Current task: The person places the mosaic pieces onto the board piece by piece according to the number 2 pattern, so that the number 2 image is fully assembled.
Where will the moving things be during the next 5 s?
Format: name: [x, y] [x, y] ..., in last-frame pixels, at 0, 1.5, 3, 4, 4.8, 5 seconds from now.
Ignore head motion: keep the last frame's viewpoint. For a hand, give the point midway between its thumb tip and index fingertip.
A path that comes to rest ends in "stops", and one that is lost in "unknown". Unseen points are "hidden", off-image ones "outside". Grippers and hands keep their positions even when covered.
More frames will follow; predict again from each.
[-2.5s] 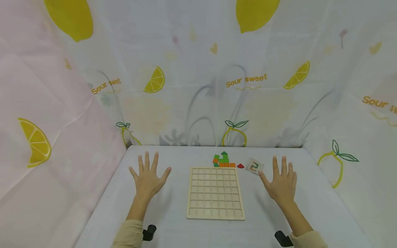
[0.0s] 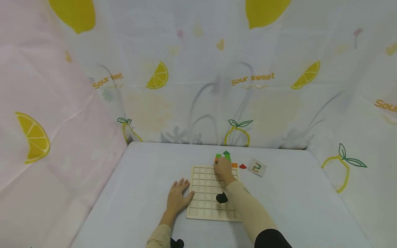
right hand: [212, 164] [219, 172] [215, 177] [216, 177] [222, 180] [225, 180]

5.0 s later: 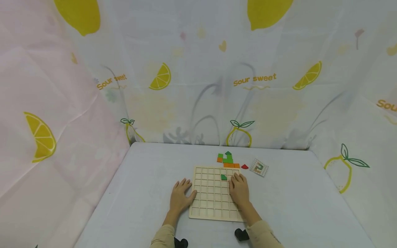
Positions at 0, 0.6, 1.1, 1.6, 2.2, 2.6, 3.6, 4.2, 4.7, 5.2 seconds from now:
right hand: [227, 180] [228, 181] [228, 181] [228, 181] [224, 182] [222, 181] [217, 179] [218, 177] [218, 178] [217, 171]

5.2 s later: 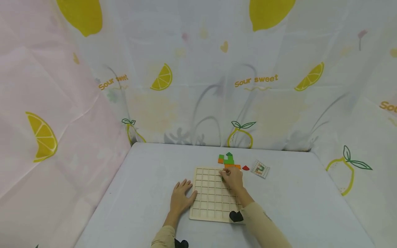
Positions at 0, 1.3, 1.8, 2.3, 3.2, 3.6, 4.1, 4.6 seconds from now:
light green square tile: [221, 157] [221, 157] [221, 157] hidden hidden hidden [218, 173] [217, 175]
right hand: [218, 172] [222, 161] [224, 159] [212, 161] [208, 165] [208, 163] [214, 171] [212, 175]

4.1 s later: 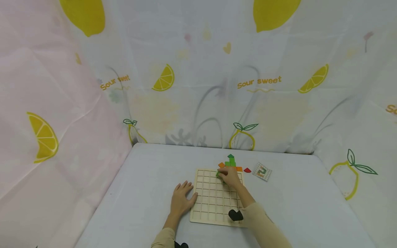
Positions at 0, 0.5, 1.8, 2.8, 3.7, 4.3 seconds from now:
right hand: [215, 173] [213, 177] [214, 181] [221, 182] [224, 180] [231, 166]

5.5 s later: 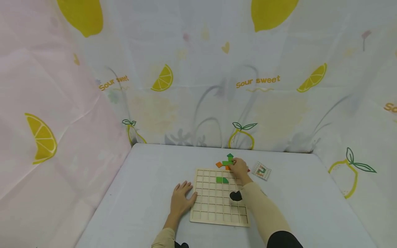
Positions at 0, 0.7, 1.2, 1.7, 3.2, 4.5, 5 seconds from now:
right hand: [227, 162] [221, 164] [223, 165] [225, 164] [234, 175] [226, 168] [226, 168]

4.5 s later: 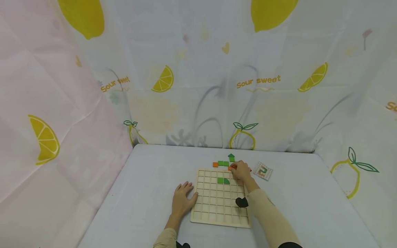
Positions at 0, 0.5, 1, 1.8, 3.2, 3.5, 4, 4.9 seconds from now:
orange square tile: [215, 165] [215, 165] [215, 165] [215, 165] [215, 165] [214, 165] [214, 164] [212, 177]
right hand: [227, 168] [227, 168] [226, 167] [219, 164] [217, 164] [210, 166] [210, 167] [207, 180]

